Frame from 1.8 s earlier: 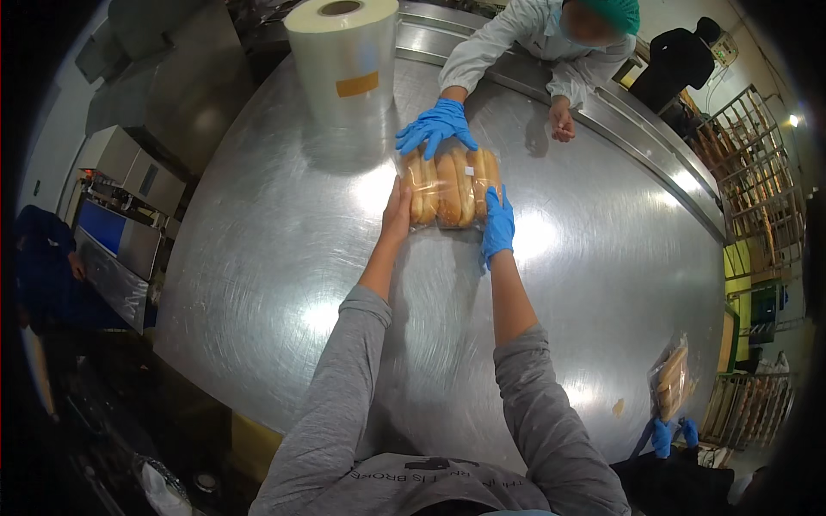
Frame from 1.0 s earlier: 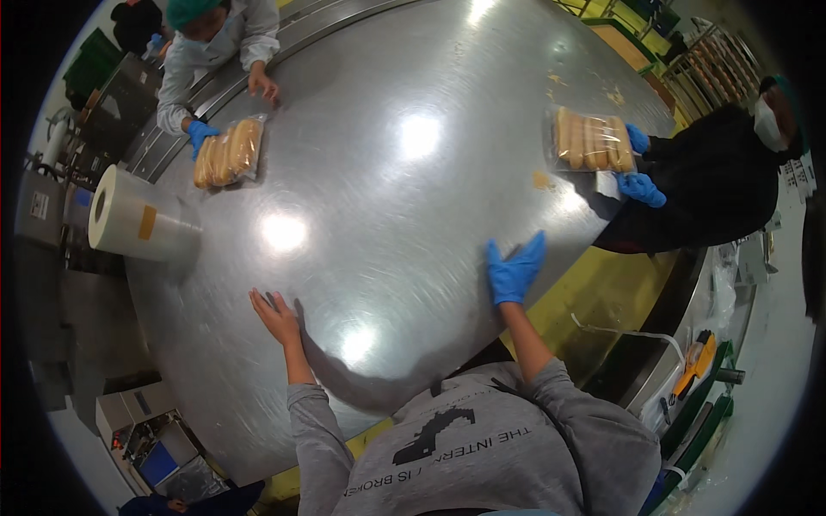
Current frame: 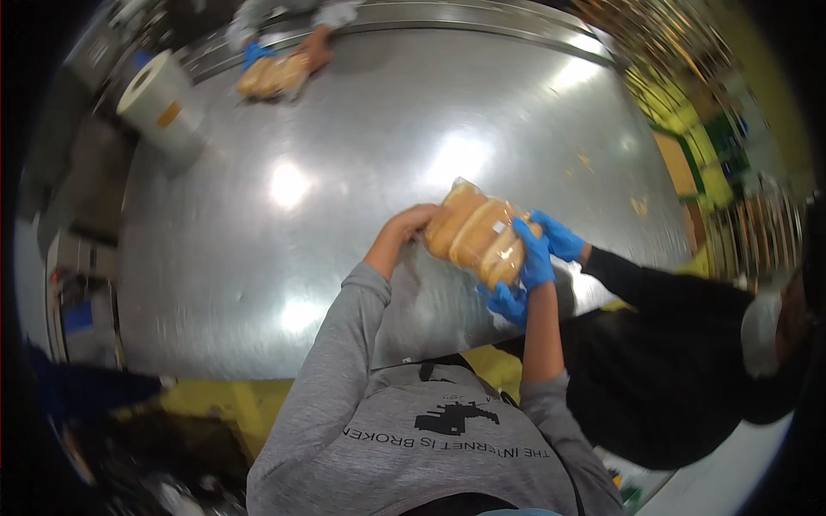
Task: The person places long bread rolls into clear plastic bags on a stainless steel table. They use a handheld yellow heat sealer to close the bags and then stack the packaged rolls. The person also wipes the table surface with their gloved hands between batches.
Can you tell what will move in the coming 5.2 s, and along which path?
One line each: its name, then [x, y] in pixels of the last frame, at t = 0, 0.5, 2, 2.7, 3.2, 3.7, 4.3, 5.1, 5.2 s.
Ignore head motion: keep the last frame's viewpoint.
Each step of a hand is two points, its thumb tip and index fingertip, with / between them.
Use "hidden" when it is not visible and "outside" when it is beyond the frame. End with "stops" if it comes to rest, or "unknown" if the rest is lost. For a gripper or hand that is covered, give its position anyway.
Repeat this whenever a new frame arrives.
clear bag of long bread rolls: [481, 235] [220, 317] [136, 308] stops
left hand: [451, 206]/[446, 209] [219, 338]/[224, 331] [214, 302]/[206, 308] [344, 264]/[329, 257] [391, 262]/[376, 254] [385, 256]/[364, 254] [384, 256]/[362, 257] [377, 274]/[357, 278] [377, 272]/[360, 276]
right hand: [523, 223]/[521, 217] [231, 263]/[233, 274] [473, 296]/[514, 295] [394, 308]/[398, 274] [509, 243]/[521, 218] [489, 224]/[489, 203] [601, 155]/[608, 147] [512, 97]/[510, 95] [579, 116]/[579, 116]

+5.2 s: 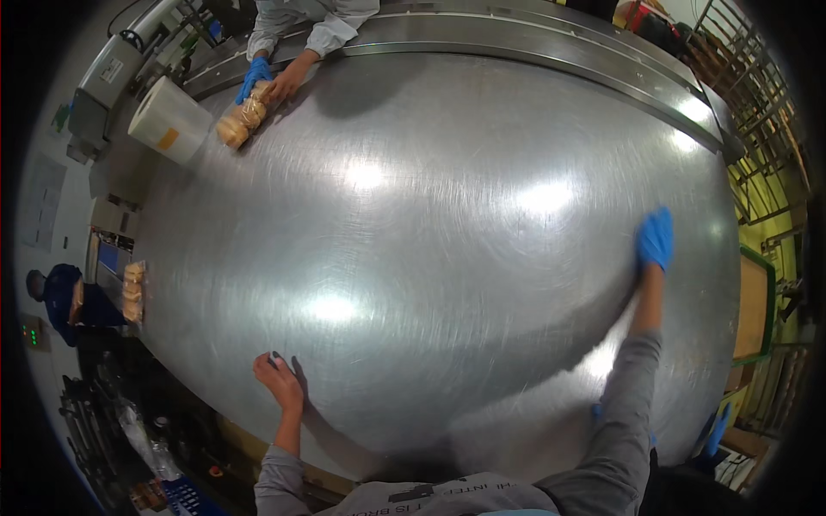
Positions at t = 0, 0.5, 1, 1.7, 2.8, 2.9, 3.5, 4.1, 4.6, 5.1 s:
left hand: [279, 360]/[268, 354] [286, 357]/[274, 350] [283, 366]/[272, 359] [287, 355]/[276, 349] [295, 347]/[279, 340] [295, 352]/[277, 345] [287, 350]/[277, 341] [187, 350]/[182, 351] stops
right hand: [644, 220]/[644, 218] [361, 270]/[352, 245] [307, 144]/[310, 131] [703, 267]/[705, 268] [632, 153]/[640, 143] [673, 224]/[680, 218] [340, 326]/[335, 300] [174, 336]/[168, 319] [203, 199]/[205, 183] [473, 220]/[491, 212]

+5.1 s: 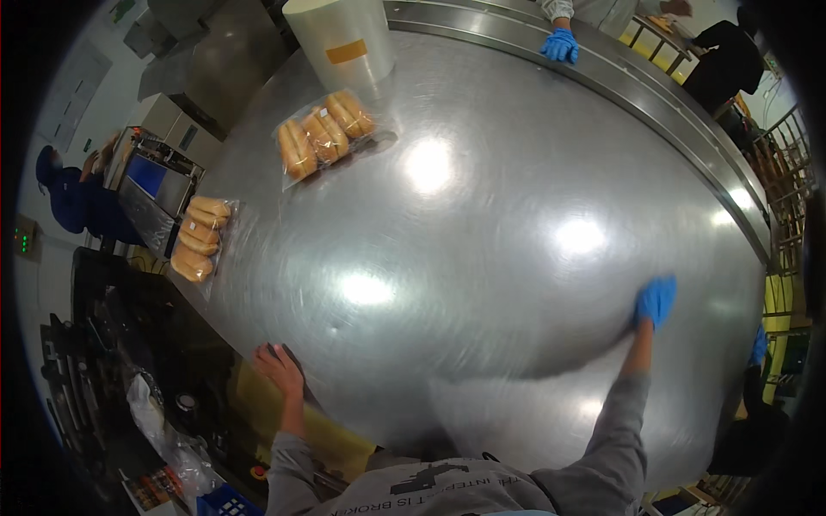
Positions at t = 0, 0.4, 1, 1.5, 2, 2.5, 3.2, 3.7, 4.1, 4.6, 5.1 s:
clear bag of long bread rolls: [325, 133] [325, 133] [325, 133] [324, 134] [288, 137] stops
left hand: [273, 359]/[261, 358] [276, 347]/[264, 348] [303, 357]/[290, 351] [320, 366]/[308, 352] [313, 366]/[304, 351] [360, 254]/[338, 235] outside [628, 514]/outside [700, 492]/[690, 507] [621, 387]/[617, 378] [618, 363]/[614, 357]
right hand: [647, 276]/[654, 272] [636, 474]/[633, 480] [389, 230]/[415, 206] [329, 132]/[374, 122] [478, 204]/[490, 192] outside outside outside [622, 490]/[632, 486] [616, 428]/[629, 405] [615, 429]/[629, 404]

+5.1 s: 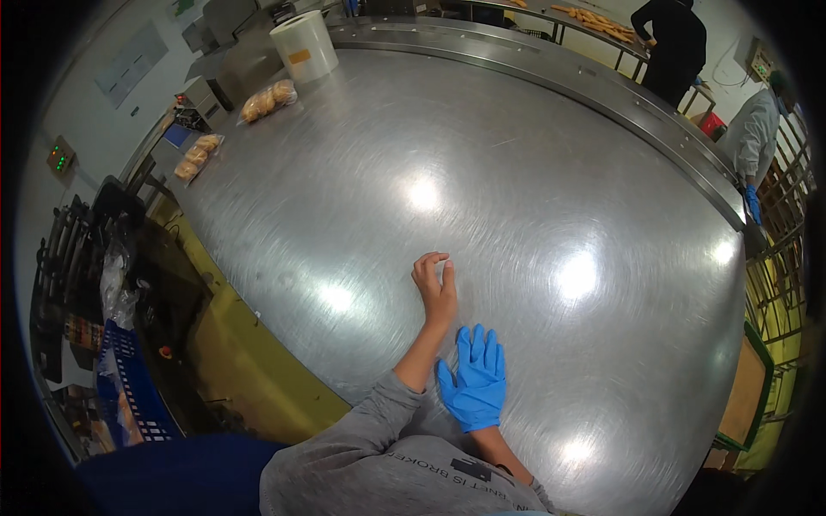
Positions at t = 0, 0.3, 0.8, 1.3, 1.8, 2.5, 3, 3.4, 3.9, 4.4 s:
left hand: [450, 263]/[446, 256] [449, 263]/[445, 256] [438, 263]/[436, 257] [433, 260]/[429, 257] [444, 262]/[434, 259] [320, 378]/[317, 348] [196, 287]/[226, 277] [150, 230]/[166, 213] [203, 205]/[217, 199] [255, 311]/[282, 304]

